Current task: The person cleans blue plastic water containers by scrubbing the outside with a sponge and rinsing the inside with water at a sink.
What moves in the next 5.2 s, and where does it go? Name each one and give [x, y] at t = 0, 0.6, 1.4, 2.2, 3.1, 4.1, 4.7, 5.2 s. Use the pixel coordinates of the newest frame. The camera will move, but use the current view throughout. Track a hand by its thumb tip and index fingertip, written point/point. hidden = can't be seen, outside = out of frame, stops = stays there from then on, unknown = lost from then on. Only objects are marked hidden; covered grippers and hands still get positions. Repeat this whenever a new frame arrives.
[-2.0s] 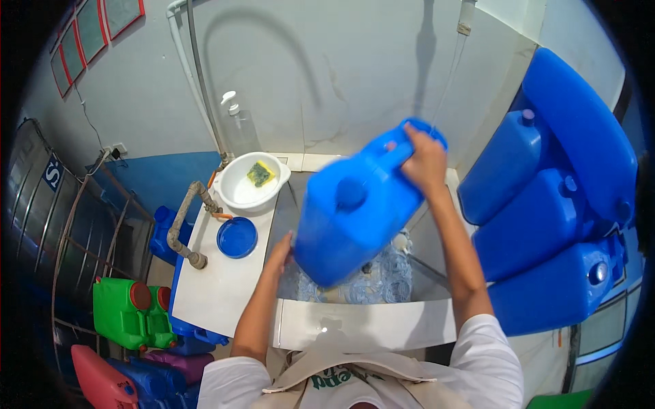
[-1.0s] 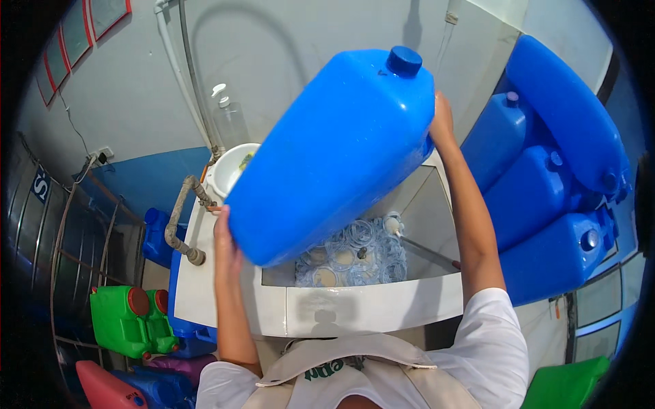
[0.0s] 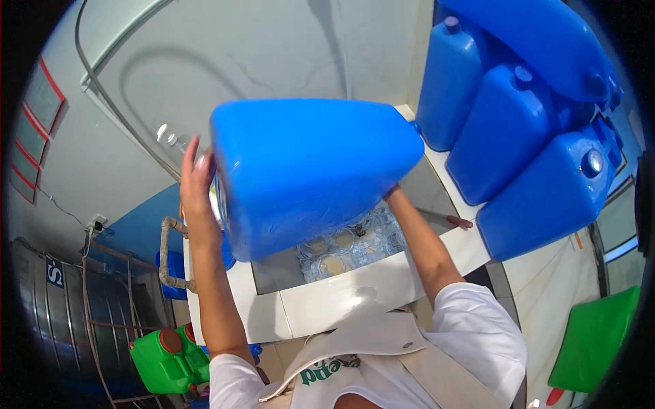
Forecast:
bright blue water container: [312, 172] [342, 144] [354, 192] [354, 195] [303, 105] hidden [367, 138] [378, 136]
orange valve handle: [200, 237] [200, 237] [200, 237] [200, 237] [203, 236] [196, 232] [187, 232] [191, 227]
left hand: [202, 158]/[203, 138] [233, 107]/[230, 96] [342, 168]/[335, 158] [357, 157]/[347, 163] [199, 242]/[202, 238] [181, 221]/[185, 220] [178, 221]/[180, 229] [178, 222]/[179, 229]
right hand: [373, 158]/[364, 158] [412, 149]/[401, 143] [348, 132]/[345, 133] [356, 156]/[353, 138] [375, 100]/[367, 92] unknown

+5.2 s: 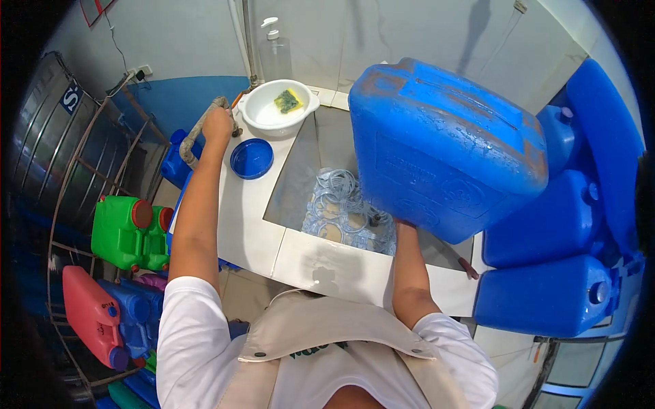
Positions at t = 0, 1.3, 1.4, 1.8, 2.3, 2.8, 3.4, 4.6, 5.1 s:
bright blue water container: [442, 151] [455, 148] [436, 133] [443, 144] [398, 186] [410, 224] [403, 229] [403, 222] [365, 209]
large blue lid: [252, 158] [252, 158] [252, 158] [252, 158] [249, 155] [313, 145] [424, 155] [431, 131] [438, 131]
orange valve handle: [231, 123] [239, 135] stops
left hand: [222, 111]/[217, 119] [285, 115]/[283, 111] [259, 116]/[271, 113] [329, 131]/[349, 131] [263, 177]/[258, 167] [301, 156]/[295, 157] [408, 138]/[413, 145] [429, 240]/[431, 228] [356, 204]/[351, 196]
right hand: [391, 186]/[395, 175] [408, 187]/[416, 178] [383, 176]/[387, 167] [435, 194]/[422, 182] [472, 208]/[469, 197] [431, 226]/[437, 211] [424, 128]/[418, 130] [423, 156]/[415, 146] [427, 156]/[419, 144]

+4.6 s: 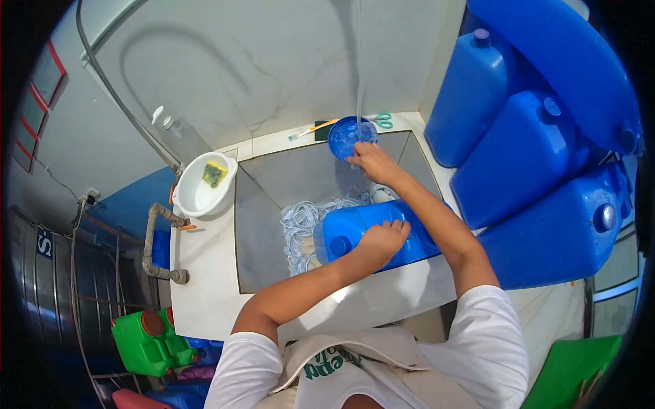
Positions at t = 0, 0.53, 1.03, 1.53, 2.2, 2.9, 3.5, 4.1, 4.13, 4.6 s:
bright blue water container: [374, 233] [333, 236] [327, 233] [340, 226] [345, 231] [306, 227] [107, 304] [140, 305] [144, 303] [180, 301]
large blue lid: [352, 138] [354, 136] [344, 139] [378, 171] [354, 205] [295, 203] hidden [129, 346] [132, 343] [169, 343]
left hand: [403, 242]/[400, 230] [317, 241]/[309, 235] [310, 236]/[302, 231] [326, 220]/[319, 213] [340, 226]/[338, 221] [263, 240]/[255, 224] [110, 372]/[105, 366] [157, 343]/[154, 345] [160, 342]/[157, 343] [192, 338]/[191, 341]
right hand: [362, 160]/[350, 154] [366, 158]/[353, 151] [357, 148]/[354, 139] [406, 145]/[401, 148] [362, 215]/[369, 170] [398, 188]/[391, 203] [244, 288]/[247, 290] [215, 339]/[200, 327] stops

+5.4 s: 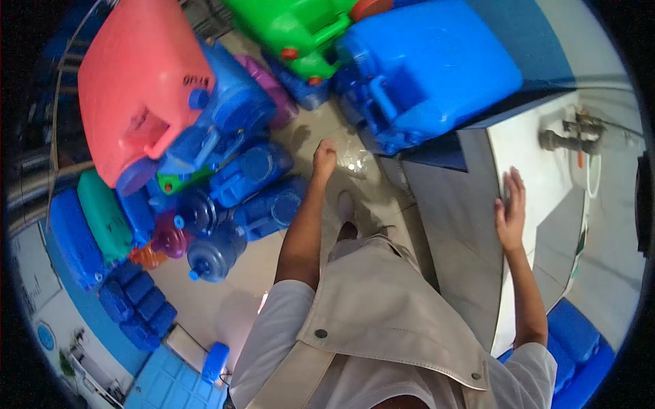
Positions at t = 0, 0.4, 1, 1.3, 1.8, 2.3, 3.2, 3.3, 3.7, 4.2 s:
dull blue water container: [271, 210] [273, 210] [310, 206] [409, 274] [636, 250] [546, 281] [525, 296] stops
large blue lid with plastic seal: [294, 199] [290, 210] [340, 191] [523, 269] hidden [561, 320] [540, 337] [543, 338] stops
small blue cap: hidden hidden [252, 232] [325, 247] [478, 266] [570, 267] [544, 289] [548, 296] [548, 298] [553, 304]
teal-handled scissors: [577, 274] [577, 274] [577, 274] [577, 274] [577, 274] [577, 274] [579, 273] [576, 270] [572, 270] [576, 296]
left hand: [334, 147]/[332, 141] [272, 222]/[266, 215] [302, 211]/[303, 196] [367, 307]/[383, 258] unknown
right hand: [501, 201]/[507, 174] [498, 202]/[513, 173] [498, 202]/[507, 178] [511, 202]/[517, 181] [567, 268]/[567, 259] [565, 305]/[565, 299] [570, 272]/[569, 270] [571, 271]/[571, 268] [568, 272]/[568, 270] [571, 296]/[570, 295]

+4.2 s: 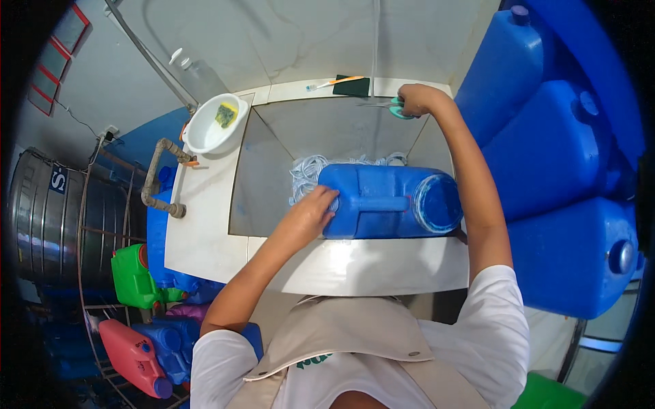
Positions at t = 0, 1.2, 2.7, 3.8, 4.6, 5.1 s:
small blue cap: [333, 202] [195, 191] [201, 202] [220, 192] stops
teal-handled scissors: [395, 105] [230, 210] [239, 179] [261, 144] [257, 153] [316, 125]
left hand: [347, 212]/[332, 193] [230, 185]/[232, 177] [236, 188]/[240, 181] [254, 189]/[248, 179] [254, 183]/[249, 176] [233, 178]/[236, 174]
right hand: [405, 113]/[410, 110] [227, 210]/[236, 228] [247, 188]/[245, 175] [259, 159]/[264, 148] [254, 172]/[256, 159] [315, 135]/[324, 126]

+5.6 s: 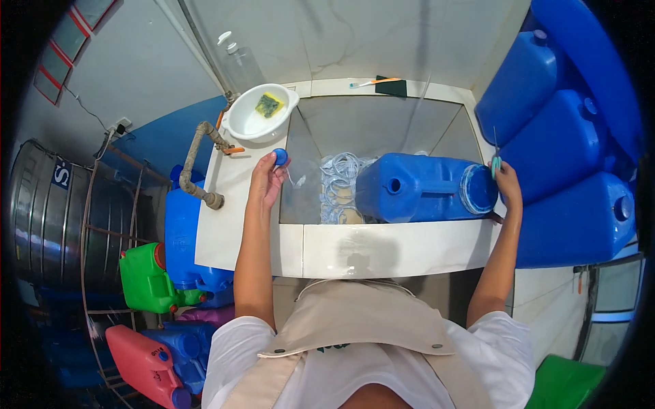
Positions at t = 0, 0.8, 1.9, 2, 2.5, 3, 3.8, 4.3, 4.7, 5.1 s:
dull blue water container: [425, 188] [356, 191] [371, 184] stops
large blue lid with plastic seal: [478, 189] [372, 186] [373, 183] [376, 182] [374, 188] [320, 160] [339, 163] [353, 168] [349, 162] [339, 147]
small blue cap: [279, 156] [256, 176] [250, 177] stops
teal-handled scissors: [495, 158] [394, 169] [390, 177] [387, 178] [332, 158] [358, 174] [350, 180] [361, 139] [345, 140] [367, 84]
left hand: [278, 153]/[280, 152] [251, 171]/[243, 167] [360, 171]/[353, 154] [363, 173]/[361, 157] [356, 195]/[360, 196] [319, 156]/[307, 149] [331, 156]/[327, 145] [348, 159]/[342, 147] [351, 154]/[344, 142] [332, 156]/[324, 144]
right hand: [491, 163]/[492, 167] [392, 177]/[394, 169] [375, 172]/[385, 160] [376, 177]/[391, 163] [328, 171]/[332, 176] [354, 174]/[349, 190] [359, 178]/[345, 210] [362, 150]/[370, 135] [360, 149]/[358, 134] [374, 94]/[382, 89]

